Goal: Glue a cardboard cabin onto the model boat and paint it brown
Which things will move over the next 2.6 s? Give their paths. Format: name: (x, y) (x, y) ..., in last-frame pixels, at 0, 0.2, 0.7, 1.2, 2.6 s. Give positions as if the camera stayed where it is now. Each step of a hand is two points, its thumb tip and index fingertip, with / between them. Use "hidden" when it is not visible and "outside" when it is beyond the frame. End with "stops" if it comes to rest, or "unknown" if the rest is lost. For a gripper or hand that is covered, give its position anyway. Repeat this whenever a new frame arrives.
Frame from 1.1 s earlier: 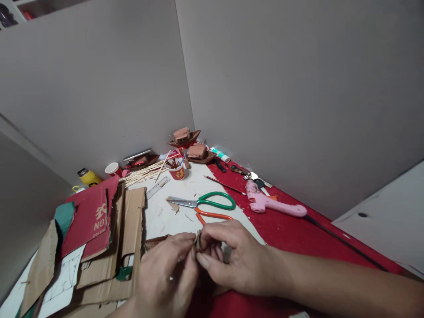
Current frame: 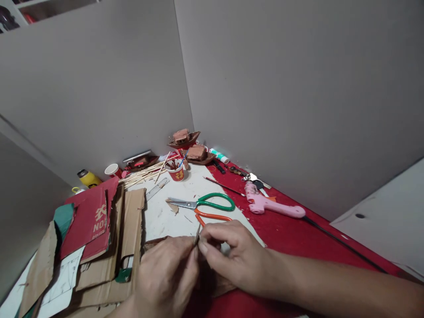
small corrugated cardboard strip: (197, 237) (197, 240) (192, 237) (184, 234) (159, 206)
left hand: (191, 251)/(199, 243) (191, 252)/(200, 245) (189, 245)/(197, 248) (178, 236)/(177, 254) (157, 207)/(156, 211)
right hand: (201, 246)/(217, 260) (203, 245)/(222, 262) (202, 244)/(210, 265) (207, 250)/(207, 268) (201, 207)/(200, 208)

